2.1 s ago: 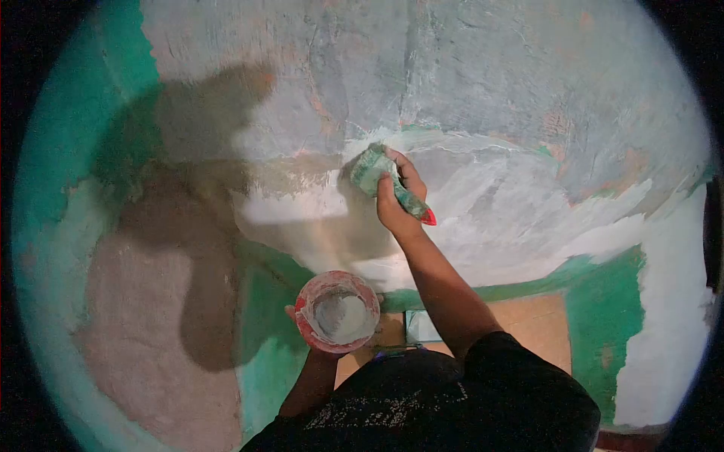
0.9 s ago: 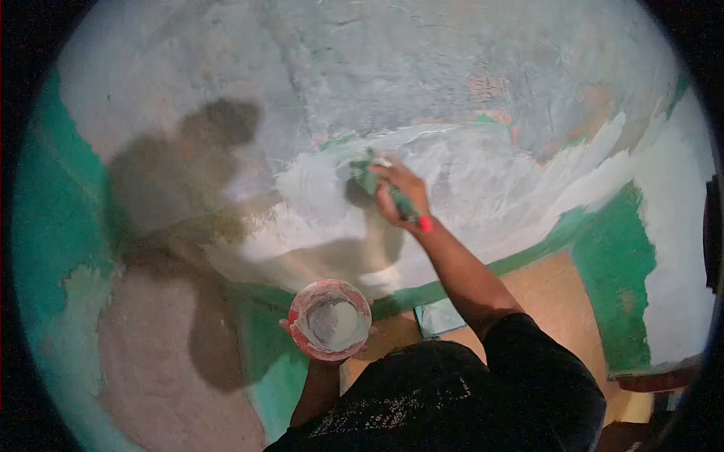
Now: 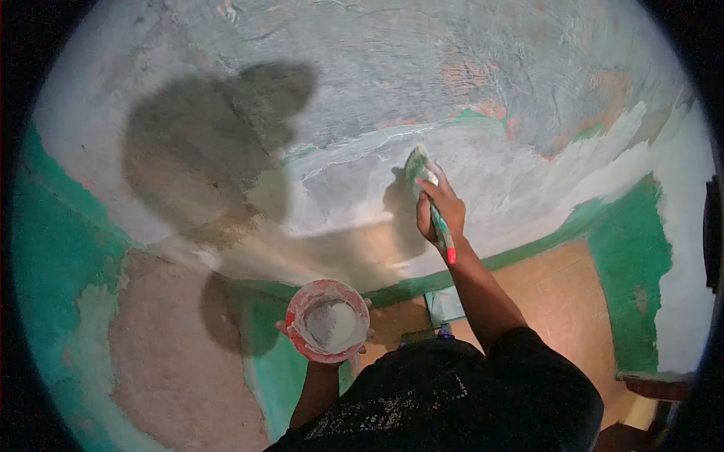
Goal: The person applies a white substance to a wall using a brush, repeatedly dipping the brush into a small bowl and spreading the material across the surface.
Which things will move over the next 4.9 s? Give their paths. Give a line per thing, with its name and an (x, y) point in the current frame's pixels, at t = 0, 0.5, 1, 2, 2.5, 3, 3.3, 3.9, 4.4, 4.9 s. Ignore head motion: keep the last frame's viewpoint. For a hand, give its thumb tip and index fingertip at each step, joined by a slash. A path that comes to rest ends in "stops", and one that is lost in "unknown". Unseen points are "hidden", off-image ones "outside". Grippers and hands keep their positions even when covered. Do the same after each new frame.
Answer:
green paintbrush with red-tipped handle: (429, 195) (437, 198) (454, 238) (454, 199) (459, 216) (371, 191) (308, 229) (243, 244) (250, 251) (252, 237)
small red bowl of white paste: (327, 321) (355, 312) (356, 310) (375, 302) (344, 317) (323, 323) (305, 330) (273, 335) (265, 334) (240, 339)
left hand: (273, 324)/(338, 288) (296, 315)/(363, 274) (298, 318)/(350, 277) (315, 309)/(383, 270) (292, 324)/(349, 283) (278, 332)/(324, 291) (260, 339)/(298, 297) (244, 350)/(256, 313) (237, 352)/(251, 313) (212, 353)/(234, 314)
right hand: (425, 193)/(419, 181) (433, 199)/(428, 188) (450, 234)/(450, 221) (454, 200)/(448, 186) (459, 207)/(466, 187) (364, 184)/(378, 152) (304, 231)/(297, 202) (249, 248)/(226, 236) (254, 255)/(241, 250) (260, 241)/(240, 237)

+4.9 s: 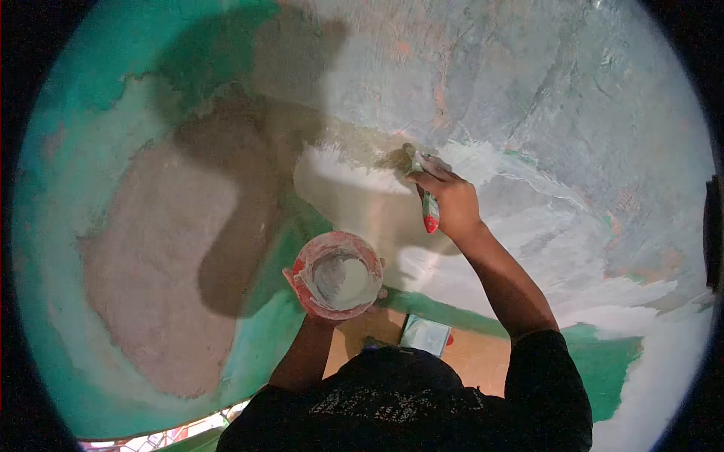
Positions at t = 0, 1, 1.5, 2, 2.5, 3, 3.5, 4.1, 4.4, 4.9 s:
green paintbrush with red-tipped handle: (424, 184) (462, 282) (411, 313) (290, 349) (260, 365) (246, 365) (247, 365) (267, 370) (275, 368) (297, 349)
small red bowl of white paste: (337, 276) (392, 291) (380, 311) (294, 355) (272, 370) (252, 390) (249, 387) (263, 381) (266, 382) (276, 372)
left hand: (280, 271)/(350, 245) (332, 285)/(397, 256) (317, 304)/(387, 271) (245, 355)/(266, 325) (223, 378)/(260, 339) (211, 400)/(221, 370) (213, 404)/(218, 368) (218, 396)/(250, 356) (220, 392)/(262, 352) (228, 379)/(275, 343)
right hand: (428, 194)/(412, 176) (452, 301)/(443, 284) (414, 324)/(399, 310) (296, 368)/(280, 354) (263, 379)/(251, 363) (245, 381)/(237, 363) (244, 379)/(238, 364) (257, 382)/(255, 362) (264, 381)/(263, 361) (287, 357)/(288, 337)

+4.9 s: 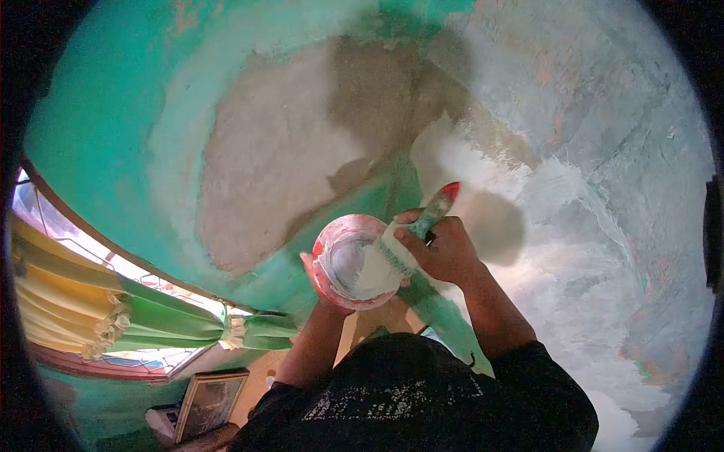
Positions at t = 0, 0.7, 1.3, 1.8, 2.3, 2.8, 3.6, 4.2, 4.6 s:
green paintbrush with red-tipped handle: (408, 235) (490, 244) (523, 271) (597, 243) (553, 211) (558, 230) (598, 303) (597, 303) (585, 313)
small red bowl of white paste: (356, 262) (421, 256) (454, 257) (469, 243) (439, 240) (446, 237) (469, 250) (504, 270) (519, 273)
left hand: (300, 251)/(376, 234) (367, 239)/(428, 226) (410, 231)/(467, 231) (424, 212)/(482, 218) (397, 215)/(450, 217) (407, 211)/(463, 215) (427, 222)/(483, 225) (483, 227)/(525, 262) (498, 229)/(540, 265)
right hand: (399, 234)/(403, 224) (501, 235)/(488, 230) (547, 257)/(520, 250) (598, 241)/(609, 229) (550, 206)/(559, 195) (560, 227)/(569, 218) (599, 298)/(611, 300) (596, 300)/(610, 297) (588, 308)/(601, 305)

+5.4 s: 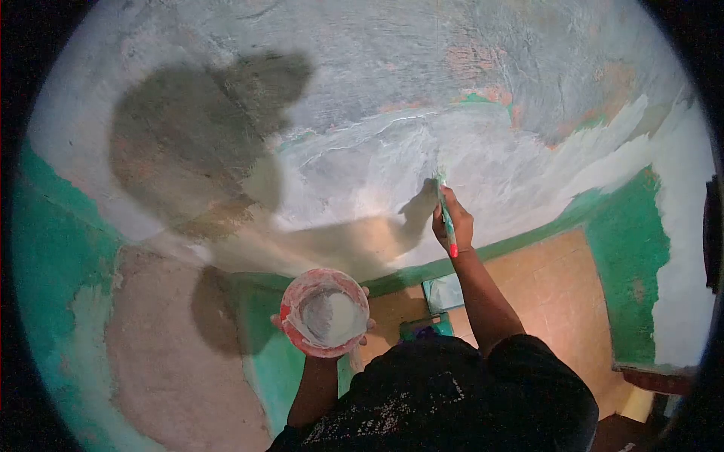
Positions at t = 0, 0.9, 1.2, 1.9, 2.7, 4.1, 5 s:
green paintbrush with red-tipped handle: (445, 207) (443, 191) (450, 208) (450, 201) (463, 220) (276, 328) (273, 353)
small red bowl of white paste: (324, 312) (330, 322) (329, 325) (332, 318) (353, 297) (295, 338) (283, 348)
left hand: (271, 319)/(334, 281) (271, 333)/(321, 285) (271, 328)/(331, 293) (278, 313)/(334, 289) (287, 288)/(371, 259) (243, 327)/(298, 297) (235, 341)/(278, 307)
right hand: (441, 208)/(443, 187) (438, 187)/(446, 168) (447, 202)/(455, 185) (445, 196)/(450, 177) (454, 232)/(452, 210) (281, 344)/(266, 330) (289, 371)/(273, 365)

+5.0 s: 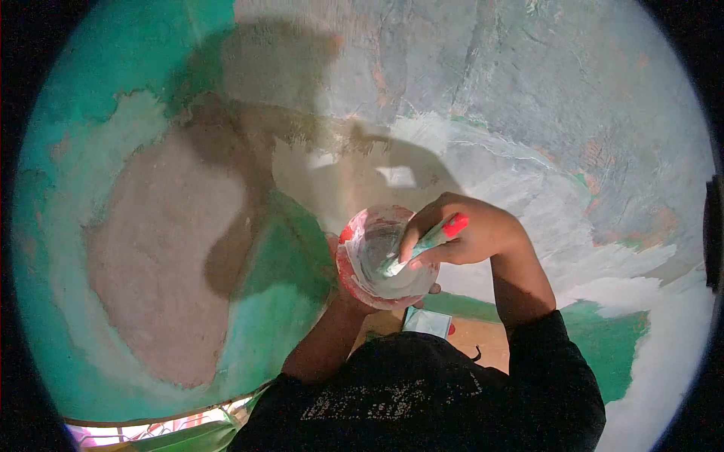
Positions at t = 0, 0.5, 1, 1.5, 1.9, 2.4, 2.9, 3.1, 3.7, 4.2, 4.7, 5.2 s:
green paintbrush with red-tipped handle: (417, 247) (430, 219) (421, 209) (400, 234) (392, 253) (419, 203) (425, 235) (424, 236) (420, 169) (359, 171) (351, 167) (374, 159)
small red bowl of white paste: (386, 258) (379, 258) (369, 259) (370, 261) (359, 265) (357, 265) hidden hidden hidden hidden hidden hidden
left hand: (336, 228)/(408, 221) (343, 227)/(408, 229) (313, 243)/(378, 222) (310, 244)/(382, 224) (305, 243)/(365, 233) (298, 247)/(373, 227) unknown
right hand: (422, 269)/(407, 259) (432, 232)/(423, 217) (436, 192)/(423, 185) (393, 253)/(397, 239) (387, 268)/(388, 259) (435, 185)/(430, 178) (437, 221)/(425, 220) (437, 221)/(421, 217) (408, 178)/(408, 144) (365, 180)/(345, 156) (354, 179)/(336, 146) (372, 176)/(360, 144)

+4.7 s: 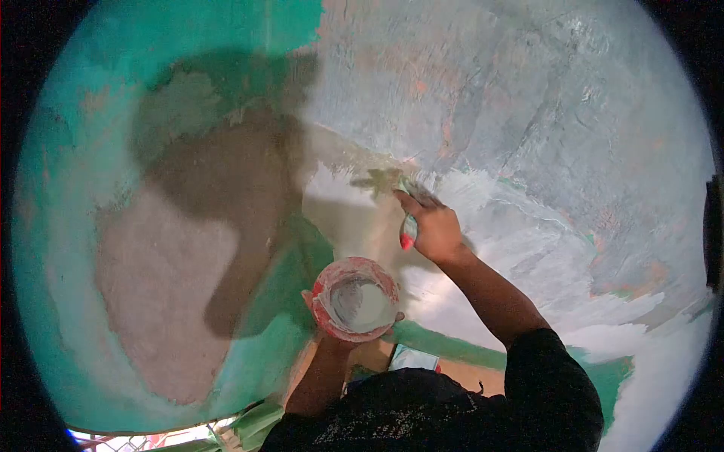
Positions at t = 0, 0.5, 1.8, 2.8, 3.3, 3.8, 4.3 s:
green paintbrush with red-tipped handle: (407, 211) (426, 207) (442, 229) (459, 263) (505, 257) (464, 281) (468, 289)
small red bowl of white paste: hidden hidden (366, 294) (391, 291) (419, 287) (430, 293) (429, 297)
right hand: (405, 224)/(398, 189) (420, 222)/(416, 190) (434, 226)/(433, 216) (452, 257)/(457, 245) (488, 272)/(488, 253) (458, 296)/(444, 285) (461, 302)/(451, 291)

